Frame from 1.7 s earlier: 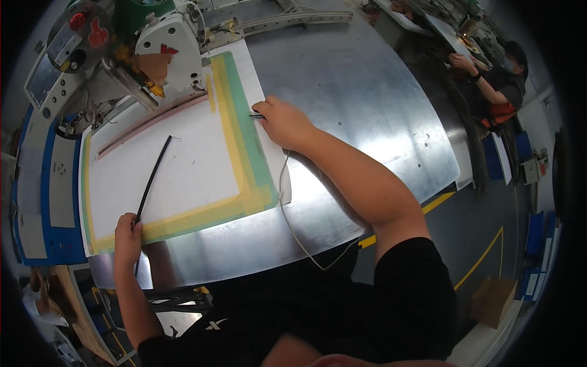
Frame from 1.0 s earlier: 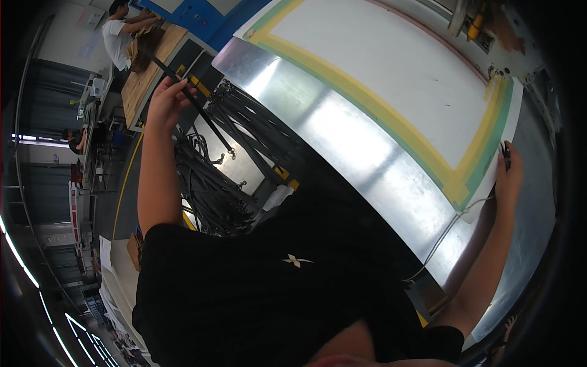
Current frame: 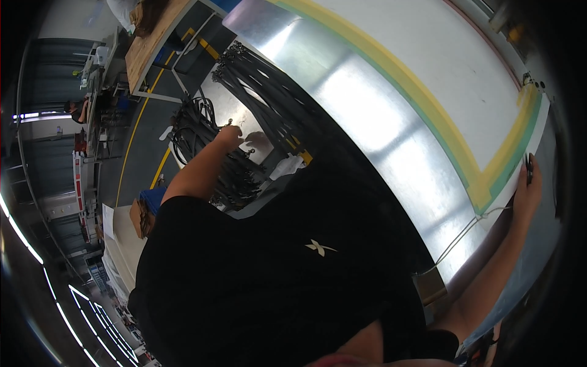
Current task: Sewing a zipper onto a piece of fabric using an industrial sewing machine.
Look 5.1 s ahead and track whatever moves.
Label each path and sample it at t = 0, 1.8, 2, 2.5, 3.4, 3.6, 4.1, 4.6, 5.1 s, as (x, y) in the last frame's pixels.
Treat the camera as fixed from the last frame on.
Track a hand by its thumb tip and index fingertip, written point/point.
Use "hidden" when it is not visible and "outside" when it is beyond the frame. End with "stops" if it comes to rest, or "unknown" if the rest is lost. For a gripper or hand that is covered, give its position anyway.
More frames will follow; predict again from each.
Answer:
black strap with metal clasp: hidden (442, 197) (453, 206) (517, 233) (529, 222) (540, 150) (496, 84) (511, 137) (511, 147)
black thread snips on a cord: (529, 168) (518, 181) (550, 213) (525, 219) (520, 233) (484, 262) (540, 199) (552, 212) (549, 217)
left hand: (241, 144)/(241, 133) (487, 167)/(539, 150) (522, 174)/(533, 157) unknown
right hand: (527, 165)/(532, 154) (514, 180)/(502, 173) (551, 201)/(539, 199) (524, 211)/(521, 186) (513, 220)/(511, 211) (471, 255)/(465, 238) (531, 204)/(539, 196) (543, 218)/(548, 220) (543, 225)/(549, 222)

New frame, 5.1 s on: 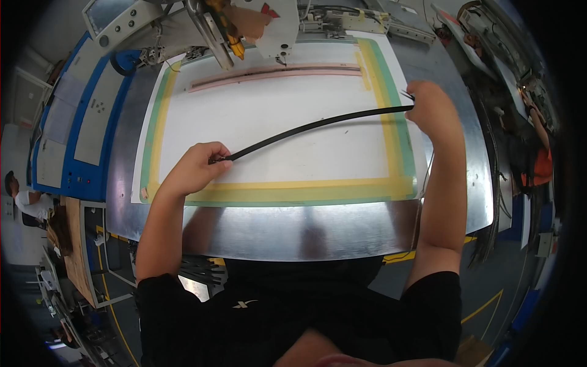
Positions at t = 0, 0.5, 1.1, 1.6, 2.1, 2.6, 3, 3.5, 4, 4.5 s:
black strap with metal clasp: (312, 126) (376, 120) (378, 104) (375, 83) (367, 81) (364, 81) (363, 80) (365, 79) (369, 79) (372, 74)
black thread snips on a cord: (409, 96) (324, 136) (325, 109) (321, 84) (315, 87) (313, 86) (314, 86) (313, 87) (314, 70) (310, 53)
left hand: (230, 168)/(230, 162) (288, 138)/(286, 133) (299, 97)/(286, 73) (272, 87)/(284, 77) (264, 90)/(284, 76) (263, 89)/(283, 76) (263, 89)/(282, 76) (263, 90)/(285, 78) (273, 93)/(289, 78) (283, 93)/(284, 73)
right hand: (410, 109)/(414, 98) (317, 138)/(307, 123) (328, 104)/(316, 99) (325, 80)/(307, 77) (321, 80)/(304, 81) (317, 80)/(301, 80) (317, 79)/(299, 78) (317, 80)/(300, 80) (306, 75)/(316, 68) (304, 76)/(319, 67)

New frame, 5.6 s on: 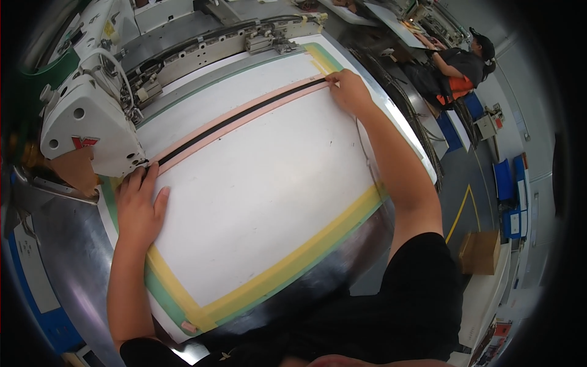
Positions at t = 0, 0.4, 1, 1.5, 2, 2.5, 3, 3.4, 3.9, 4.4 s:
black strap with metal clasp: (234, 117) (236, 119) (227, 123) stops
black thread snips on a cord: (334, 85) (287, 107) (188, 165) (182, 168) (182, 164) (179, 168) (182, 167) stops
right hand: (332, 84)/(330, 78) (329, 89)/(326, 85) (195, 163)/(181, 159) stops

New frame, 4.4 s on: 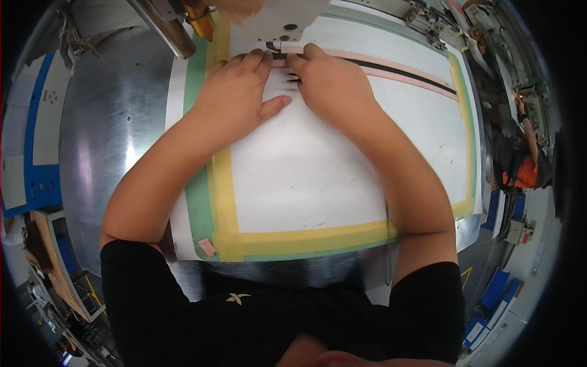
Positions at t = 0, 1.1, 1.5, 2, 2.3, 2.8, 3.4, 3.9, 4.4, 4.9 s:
black strap with metal clasp: (367, 63) (375, 64) (354, 58) (338, 55) (326, 52) (308, 51) (273, 52) (254, 55) (225, 58) (201, 64)
black thread snips on a cord: (296, 79) (333, 74) (311, 75) (353, 77) (340, 77) (392, 84) (361, 79) (386, 83) (353, 78) (342, 86)
left hand: (280, 98)/(266, 54) (302, 98)/(279, 57) (309, 100)/(289, 55) (312, 99)/(291, 51) (325, 101)/(306, 51) (309, 99)/(288, 49) (329, 104)/(304, 56) (324, 105)/(303, 55) (327, 109)/(305, 54) (329, 113)/(308, 56)
right hand: (310, 78)/(300, 68) (350, 78)/(335, 59) (328, 80)/(320, 63) (369, 81)/(353, 60) (356, 81)/(344, 62) (400, 87)/(384, 67) (376, 85)/(359, 63) (396, 88)/(377, 69) (369, 85)/(350, 67) (354, 92)/(340, 70)

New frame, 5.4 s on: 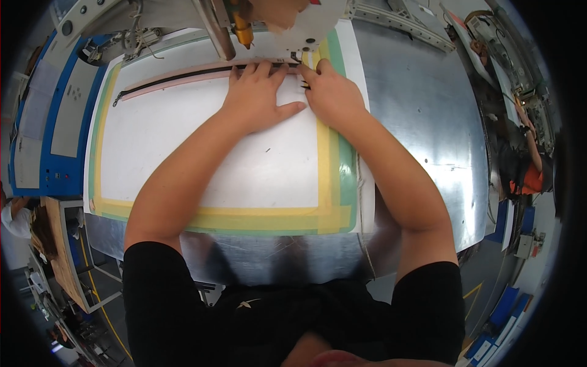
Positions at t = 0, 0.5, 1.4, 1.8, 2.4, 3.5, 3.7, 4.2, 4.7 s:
black strap with metal clasp: (202, 72) (222, 69) (229, 69) (235, 68) (245, 66) (378, 79) (376, 79) (370, 74) (371, 74)
black thread snips on a cord: (306, 85) (334, 86) (332, 67) (362, 58) (350, 81) (325, 78) (327, 83) (314, 87) (310, 85)
left hand: (295, 103)/(283, 66) (186, 104)/(178, 78) (201, 100)/(189, 73) (203, 99)/(189, 74) (214, 92)/(189, 75) (307, 105)/(299, 72) (303, 102)/(293, 70) (288, 88)/(280, 63) (295, 90)/(284, 63)
right hand: (313, 90)/(304, 70) (341, 91)/(332, 71) (342, 78)/(340, 67) (358, 68)/(356, 58) (360, 83)/(352, 72) (338, 83)/(337, 84) (339, 86)/(337, 85) (327, 88)/(324, 84) (324, 86)/(318, 79)

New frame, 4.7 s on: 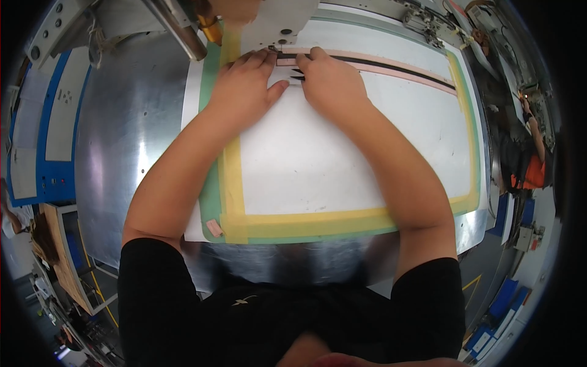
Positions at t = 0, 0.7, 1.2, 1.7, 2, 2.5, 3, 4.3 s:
black strap with metal clasp: (367, 62) (372, 65) (372, 62) (379, 65) (378, 64) (374, 63) (357, 58) (301, 53)
black thread snips on a cord: (299, 75) (307, 73) (305, 73) (305, 73) (302, 71) (335, 72) (309, 72) (339, 72)
right hand: (314, 77)/(308, 69) (318, 74)/(309, 60) (318, 73)/(307, 56) (316, 76)/(308, 62) (311, 79)/(305, 59) (345, 76)/(335, 60) (324, 74)/(315, 60) (345, 75)/(335, 61)

